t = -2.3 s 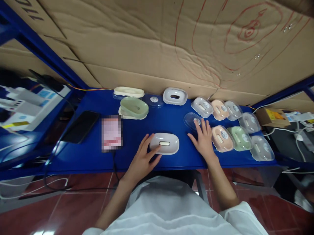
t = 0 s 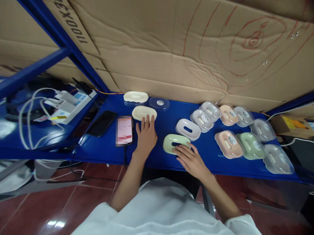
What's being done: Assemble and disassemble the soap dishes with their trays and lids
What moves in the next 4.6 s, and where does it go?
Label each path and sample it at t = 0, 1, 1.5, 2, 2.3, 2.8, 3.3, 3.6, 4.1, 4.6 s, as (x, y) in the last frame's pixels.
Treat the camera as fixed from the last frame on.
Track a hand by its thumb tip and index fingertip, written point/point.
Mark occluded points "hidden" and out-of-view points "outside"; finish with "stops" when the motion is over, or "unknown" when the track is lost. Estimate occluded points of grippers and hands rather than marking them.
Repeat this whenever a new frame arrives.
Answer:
green slotted tray: (176, 144) (170, 142) (168, 144) (163, 146) (166, 146) (166, 148) (167, 148) (167, 149) (166, 139) (180, 110)
cream soap dish base: (144, 114) (169, 143) (168, 144) (164, 146) hidden hidden hidden hidden hidden hidden
clear lid with sticker: (159, 104) (159, 104) (159, 104) (161, 125) (165, 144) (167, 147) (168, 147) (167, 148) (168, 139) (180, 109)
gray-lavender slotted tray: (188, 129) (188, 129) (188, 129) (188, 129) (188, 129) (188, 129) (188, 129) (188, 129) (188, 129) (202, 149)
left hand: (153, 130)/(157, 118) (164, 152)/(167, 147) (163, 155)/(166, 148) (159, 155)/(160, 146) (160, 157)/(163, 144) (161, 158)/(162, 145) (162, 160)/(162, 148) (161, 161)/(161, 150) (162, 150)/(160, 140) (156, 108)/(156, 98)
right hand: (178, 160)/(172, 152) (184, 146)/(181, 136) (168, 129)/(164, 120) (165, 136)/(163, 124) (175, 160)/(166, 150) (173, 160)/(164, 155) (174, 160)/(167, 151) (175, 159)/(167, 153) (177, 154)/(172, 142) (194, 155)/(191, 145)

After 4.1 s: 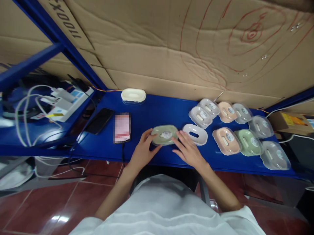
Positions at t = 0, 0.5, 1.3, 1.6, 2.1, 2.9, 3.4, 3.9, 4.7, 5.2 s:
green slotted tray: (164, 135) (177, 106) stops
clear lid with sticker: (165, 134) (179, 104) stops
gray-lavender slotted tray: (195, 134) (189, 137) (192, 133) (173, 135) (165, 136) (168, 135) (174, 136) (178, 136) (171, 136) (153, 116)
cream soap dish base: (133, 95) (133, 95) (165, 138) (159, 140) (163, 136) (168, 135) (173, 136) (177, 136) hidden hidden
clear lid with sticker: (132, 102) (132, 102) (132, 102) (132, 102) (132, 102) (158, 121) (152, 125) (157, 127) (170, 134) (152, 115)
left hand: (159, 145)/(158, 136) (153, 104)/(154, 93) (163, 150)/(168, 141) (160, 147)/(161, 134) (156, 146)/(159, 138) (156, 127)/(159, 120) (152, 135)/(153, 128) (155, 139)/(157, 132) (164, 146)/(168, 139) (148, 122)/(148, 116)
right hand: (174, 149)/(169, 138) (192, 150)/(189, 140) (192, 144)/(190, 137) (176, 146)/(172, 140) (169, 147)/(163, 141) (173, 146)/(178, 131) (181, 148)/(178, 140) (184, 149)/(183, 138) (179, 148)/(176, 137) (196, 121)/(203, 111)

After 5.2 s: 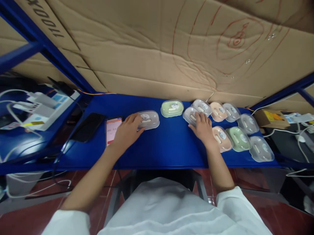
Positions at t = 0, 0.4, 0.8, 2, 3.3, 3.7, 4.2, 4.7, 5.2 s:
white-lavender slotted tray: (192, 116) (189, 120) (188, 123) (188, 123) (190, 127) (187, 128) (187, 111) stops
green slotted tray: (172, 109) (172, 109) (172, 109) (166, 112) (166, 114) stops
clear lid with sticker: (173, 108) (173, 108) (170, 106) (165, 103) stops
gray-lavender slotted tray: (148, 120) (140, 107) (142, 111) (142, 113) (139, 112) stops
clear lid with sticker: (147, 119) (139, 106) (141, 99) stops
clear lid with sticker: (203, 106) (203, 106) (203, 106) (203, 106) (203, 106) (203, 106) (203, 106) (211, 105) hidden
left hand: (143, 127)/(143, 121) (135, 113)/(134, 107) (139, 104)/(138, 100) (141, 117)/(143, 116) (181, 138)/(186, 129) (182, 147)/(187, 137) (182, 145)/(186, 140) (183, 144)/(185, 136) (182, 146)/(184, 138)
right hand: (191, 122)/(196, 113) (185, 122)/(185, 109) (173, 111)/(168, 104) (168, 113)/(163, 111) (188, 136)/(185, 129) (186, 134)/(182, 127) (192, 114)/(189, 107) (209, 107)/(206, 104) (202, 111)/(203, 110)

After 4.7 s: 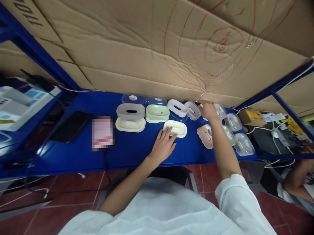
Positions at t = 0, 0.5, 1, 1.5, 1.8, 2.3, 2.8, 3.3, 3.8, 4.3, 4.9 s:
lavender slotted tray: (192, 110) (191, 108) (174, 107) (167, 106) (167, 105) (170, 99) (159, 97) stops
cream soap dish base: (192, 111) (191, 109) (175, 109) (167, 110) (168, 110) (169, 109) (166, 109) stops
clear lid with sticker: (200, 104) hidden hidden hidden hidden (194, 111) stops
peach slotted tray: (208, 111) (208, 111) (208, 111) (208, 111) (208, 111) (208, 111) (207, 114) (178, 126) (163, 125) (150, 99) (133, 97)
cream soap dish base: hidden hidden hidden hidden hidden hidden hidden (178, 130) (162, 128) (142, 120) (120, 115)
clear lid with sticker: (209, 109) (209, 109) (209, 109) (209, 109) (209, 109) (209, 109) (208, 113) (181, 123) (181, 107) (184, 107) (184, 107)
left hand: (174, 142)/(177, 135) (174, 144)/(176, 136) (173, 139)/(175, 130) (172, 129)/(173, 118) (172, 124)/(173, 112) (169, 123)/(169, 112) (178, 139)/(181, 133) (181, 129)/(169, 114) (153, 120)/(150, 116) (132, 123)/(126, 116) (114, 124)/(104, 116)
right hand: (198, 107)/(196, 103) (193, 110)/(193, 110) (189, 112)/(186, 107) (168, 110)/(170, 109) (169, 105)/(172, 107) (174, 100)/(172, 99) (203, 114)/(209, 106) (186, 127)/(186, 112) (170, 122)/(167, 111) (151, 107)/(148, 106) (130, 124)/(126, 121)

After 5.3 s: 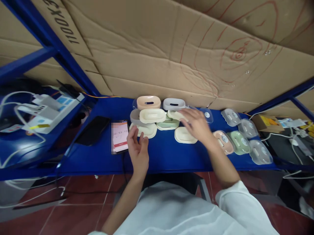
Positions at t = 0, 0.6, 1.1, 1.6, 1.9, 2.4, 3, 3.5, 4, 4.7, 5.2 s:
peach slotted tray: (223, 142) (211, 151) (163, 143) (152, 136) (159, 114) (157, 114) stops
cream soap dish base: hidden (210, 157) (165, 145) (153, 143) (148, 139) (172, 112) (190, 103) stops
clear lid with sticker: (224, 140) (214, 148) (168, 104) (154, 100) stops
green slotted tray: (239, 142) (239, 142) (239, 142) (239, 142) (239, 142) (239, 142) (237, 142) (211, 143) (204, 141) (204, 143) (218, 127)
cream soap dish base: hidden hidden hidden hidden hidden hidden hidden hidden (202, 142) (201, 151) (197, 148)
clear lid with sticker: (241, 141) (241, 141) (241, 141) (241, 141) (241, 141) (241, 141) (238, 141) (202, 148) (207, 114) (213, 114) (213, 114)
left hand: (148, 137)/(136, 128) (206, 158)/(194, 143) (163, 149)/(146, 133) (155, 143)/(143, 128) (152, 141)/(135, 133) (167, 143)/(150, 125) (188, 148)/(186, 141) (201, 156)/(189, 138) (198, 159)/(206, 149) (203, 155)/(206, 151) (200, 160)/(203, 153)
right hand: (181, 121)/(177, 113) (210, 151)/(210, 141) (166, 117)/(162, 108) (162, 147)/(153, 141) (164, 119)/(159, 116) (177, 123)/(175, 120) (228, 143)/(235, 136) (200, 154)/(200, 141) (207, 117)/(206, 111) (203, 158)/(200, 146) (229, 129)/(223, 125)

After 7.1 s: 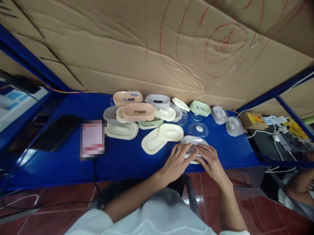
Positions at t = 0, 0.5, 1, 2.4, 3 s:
gray slotted tray: (195, 145) (189, 127) (189, 127) hidden hidden
cream soap dish base: (193, 157) (194, 154) (176, 117) (171, 121) (171, 121)
gray soap dish tray with base: (235, 126) (236, 125) (229, 135) (158, 136) (159, 140)
clear lid with sticker: (235, 125) (237, 124) (230, 134) (170, 103) (173, 110)
left hand: (187, 158)/(197, 153) (187, 162)/(189, 162) (170, 126)/(177, 120) (162, 142)/(148, 127) (164, 145)/(150, 130)
right hand: (197, 157)/(194, 147) (219, 125)/(226, 118) (225, 137)/(232, 133) (174, 102)/(165, 99) (172, 111)/(169, 111)

